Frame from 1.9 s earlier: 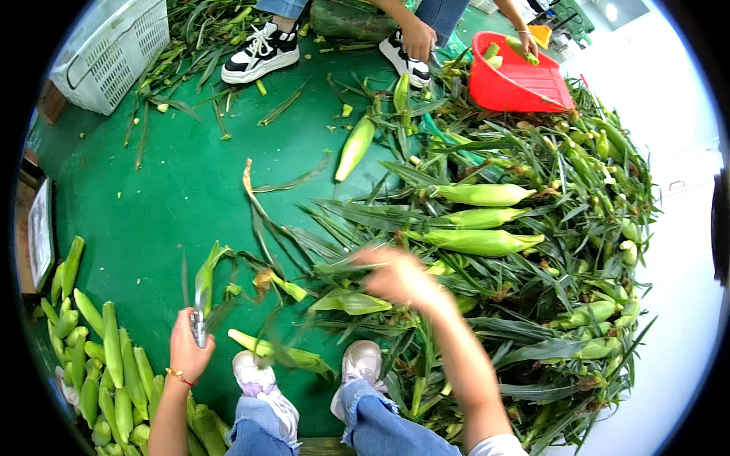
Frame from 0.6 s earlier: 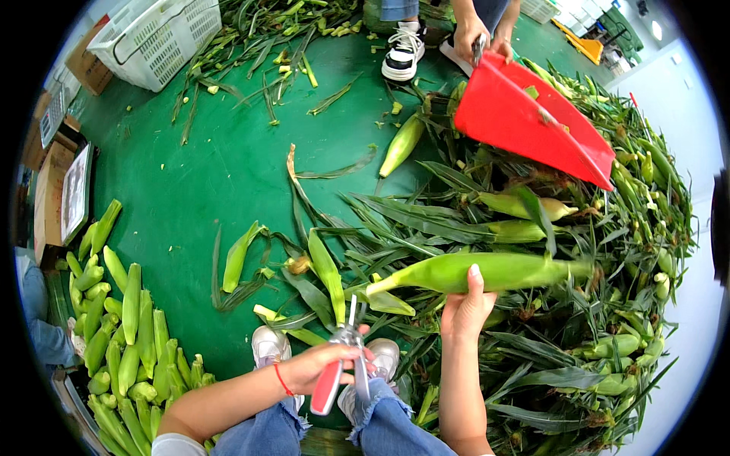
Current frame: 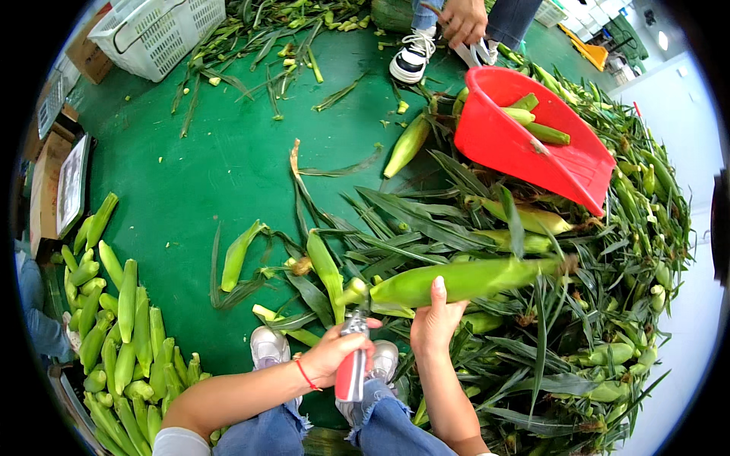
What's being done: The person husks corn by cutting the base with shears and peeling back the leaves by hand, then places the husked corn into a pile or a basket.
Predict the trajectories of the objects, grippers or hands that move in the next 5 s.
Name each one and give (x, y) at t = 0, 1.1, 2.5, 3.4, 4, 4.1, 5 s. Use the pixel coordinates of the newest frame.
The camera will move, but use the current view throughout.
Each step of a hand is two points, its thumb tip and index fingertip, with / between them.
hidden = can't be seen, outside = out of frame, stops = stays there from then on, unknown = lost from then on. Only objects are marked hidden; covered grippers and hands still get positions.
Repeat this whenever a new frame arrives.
red-handled pruning shears: (352, 351) (307, 319) (157, 336) (339, 357) (362, 320) (330, 318) (316, 293)
green ear of corn: (462, 282) (360, 299) hidden hidden hidden hidden hidden
green ear of corn: (525, 217) (525, 217) (480, 232) (440, 295) (418, 291) (430, 293) (388, 276)
peeled corn husk: hidden hidden hidden hidden hidden (380, 289) (309, 255)
left hand: (368, 344)/(376, 325) (318, 333)/(328, 307) (158, 332)/(154, 311) (353, 364)/(363, 336) (360, 348)/(357, 311) (346, 338)/(345, 305) (328, 306)/(327, 260)
right hand: (438, 280)/(462, 270) (379, 334)/(397, 300) (506, 222)/(508, 207) (467, 294)/(462, 279) (450, 291)/(432, 273) (457, 288)/(425, 271) (380, 301)/(404, 278)

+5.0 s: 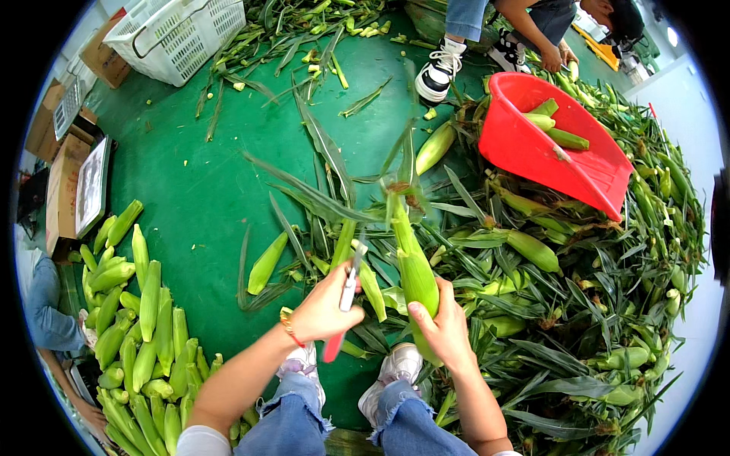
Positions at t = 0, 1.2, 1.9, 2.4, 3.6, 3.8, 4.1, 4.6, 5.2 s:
red-handled pruning shears: (347, 296) (184, 351) (367, 354) (368, 330) (349, 266) (344, 273) (351, 274) (253, 346) (212, 318)
green ear of corn: (417, 279) (175, 324) hidden hidden hidden hidden hidden hidden hidden
green ear of corn: (532, 250) (524, 238) (474, 286) (446, 280) (379, 308) (375, 303) (388, 310) (263, 302) hidden
left hand: (358, 308)/(358, 264) (162, 317)/(171, 312) (382, 366)/(389, 324) (370, 353)/(373, 292) (364, 287)/(361, 261) (365, 281)/(363, 258) (368, 286)/(370, 254) (276, 347)/(288, 339) (218, 307)/(218, 293)
right hand: (410, 304)/(433, 282) (540, 260)/(546, 229) (497, 283)/(492, 265) (432, 313)/(461, 277) (383, 332)/(411, 297) (366, 328)/(398, 290) (378, 339)/(371, 294) (312, 384)/(298, 337) (510, 268)/(521, 250)

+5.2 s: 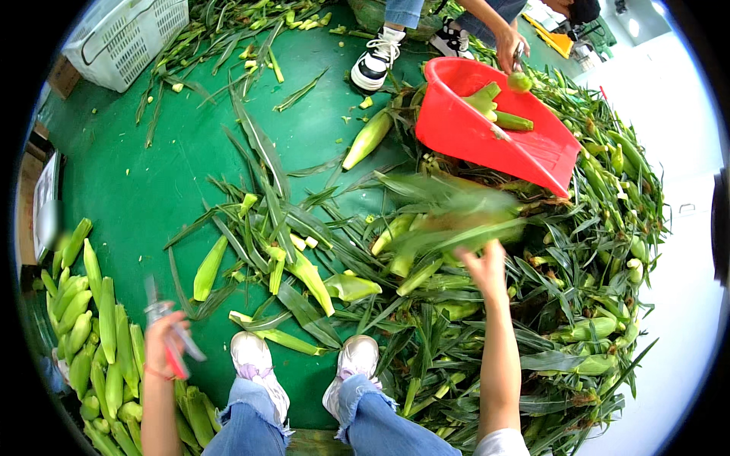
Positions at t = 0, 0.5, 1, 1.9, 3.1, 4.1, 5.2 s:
red-handled pruning shears: (168, 328) (329, 295) (281, 306) (335, 287) (303, 311) (284, 270) (137, 330)
green ear of corn: (462, 228) (383, 270) (429, 248) (364, 297) (371, 298) (343, 288) (156, 316)
left hand: (171, 316)/(171, 302) (349, 327)/(328, 284) (295, 313)/(292, 292) (340, 308)/(338, 275) (314, 328)/(320, 294) (297, 276)/(296, 245) (147, 323)/(148, 312)
right hand: (458, 249)/(468, 229) (404, 251)/(389, 242) (458, 250)/(448, 231) (360, 302)/(368, 277) (392, 291)/(362, 285) (310, 341)/(307, 285) (333, 343)/(326, 316)

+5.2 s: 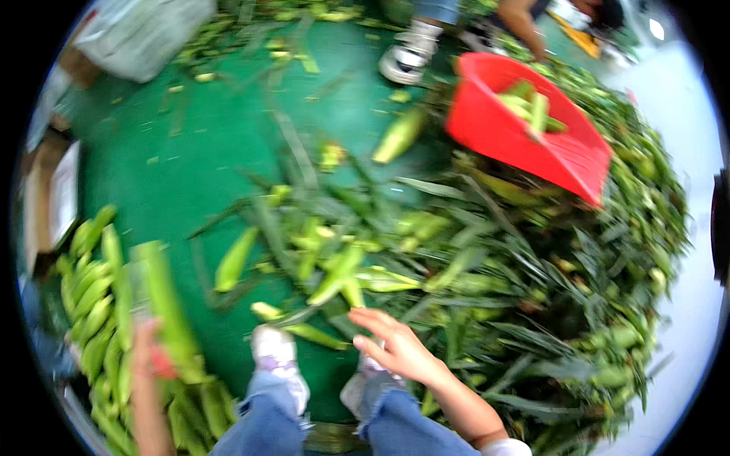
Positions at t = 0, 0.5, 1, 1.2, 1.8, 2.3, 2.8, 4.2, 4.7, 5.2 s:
red-handled pruning shears: (148, 325) (155, 295) (355, 314) (364, 309) (361, 345) (366, 313) (332, 301) (345, 329) (241, 308) (122, 365)
green ear of corn: hidden (460, 260) (427, 270) (424, 267) (454, 275) (410, 275) (384, 291) (460, 278) (270, 284) hidden
left hand: (159, 318)/(160, 306) (162, 305)/(150, 275) (380, 345)/(370, 300) (365, 334)/(363, 283) (377, 340)/(380, 316) (369, 325)/(369, 280) (332, 319)/(336, 278) (366, 344)/(360, 318) (264, 328)/(250, 289) (102, 336)/(108, 340)
right hand: (360, 344)/(354, 317) (472, 281)/(476, 261) (480, 243)/(444, 228) (411, 276)/(418, 259) (463, 271)/(473, 258) (396, 306)/(422, 275) (396, 326)/(413, 285) (483, 276)/(462, 265) (403, 292)/(393, 285) (469, 271)/(468, 263)

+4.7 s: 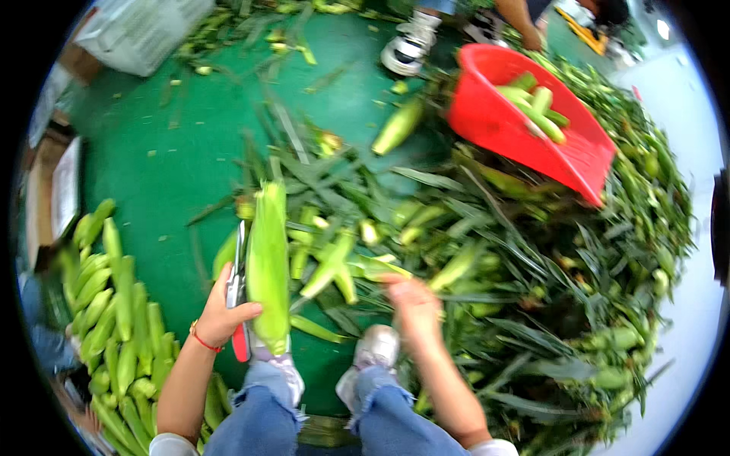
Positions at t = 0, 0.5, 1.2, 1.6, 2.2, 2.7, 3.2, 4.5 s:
red-handled pruning shears: (237, 291) (123, 345) (334, 304) (342, 312) (360, 349) (311, 321) (300, 273) (314, 249)
green ear of corn: hidden hidden (436, 268) (408, 269) (457, 273) (455, 286) (452, 289) (377, 290)
peeled corn husk: hidden hidden hidden hidden hidden hidden (341, 231) (300, 169)
left hand: (259, 312)/(249, 273) (105, 315)/(111, 319) (358, 329)/(350, 293) (363, 336)/(350, 300) (377, 340)/(386, 320) (339, 342)/(327, 313) (325, 288)/(311, 248) (312, 279)/(309, 252)
right hand: (406, 284)/(398, 276) (480, 267)/(479, 259) (479, 252)/(460, 233) (422, 267)/(415, 245) (459, 281)/(476, 250) (498, 269)/(468, 247) (468, 272)/(440, 244) (381, 316)/(396, 266)

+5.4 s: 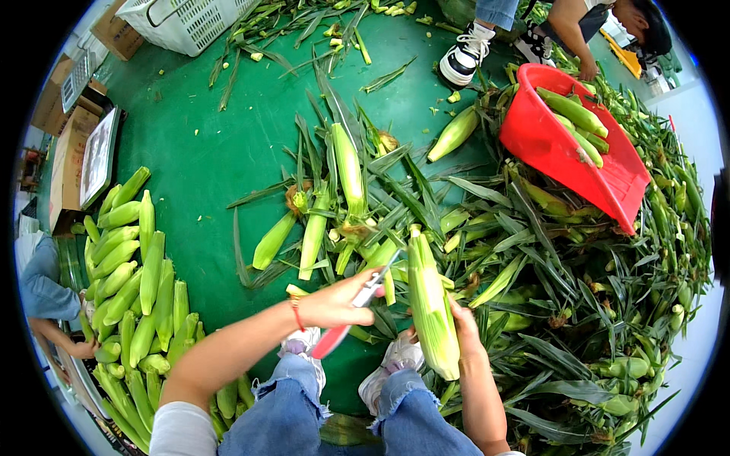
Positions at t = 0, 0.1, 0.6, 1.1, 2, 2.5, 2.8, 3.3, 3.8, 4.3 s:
red-handled pruning shears: (359, 301) (376, 286) (371, 249) (344, 304) (180, 239) (361, 254) (377, 315) (377, 302) (390, 325) (375, 294)
green ear of corn: (432, 306) (418, 312) (413, 310) (393, 290) hidden hidden hidden hidden hidden hidden
green ear of corn: hidden hidden hidden hidden hidden (455, 286) (464, 277) (454, 268) (493, 277) (469, 275)
left hand: (368, 316)/(384, 271) (382, 303)/(391, 259) (370, 263)/(370, 233) (370, 304)/(366, 279) (158, 219)/(183, 214) (343, 278)/(358, 239) (402, 326)/(400, 294) (384, 324)/(383, 284) (404, 327)/(412, 305) (389, 315)/(393, 280)
right hand: (448, 307)/(419, 288) (443, 300)/(409, 290) (425, 324)/(415, 283) (417, 302)/(414, 273) (502, 314)/(510, 291) (509, 268)/(491, 248) (507, 261)/(484, 243) (454, 273)/(453, 259) (484, 276)/(496, 258) (490, 278)/(475, 257)

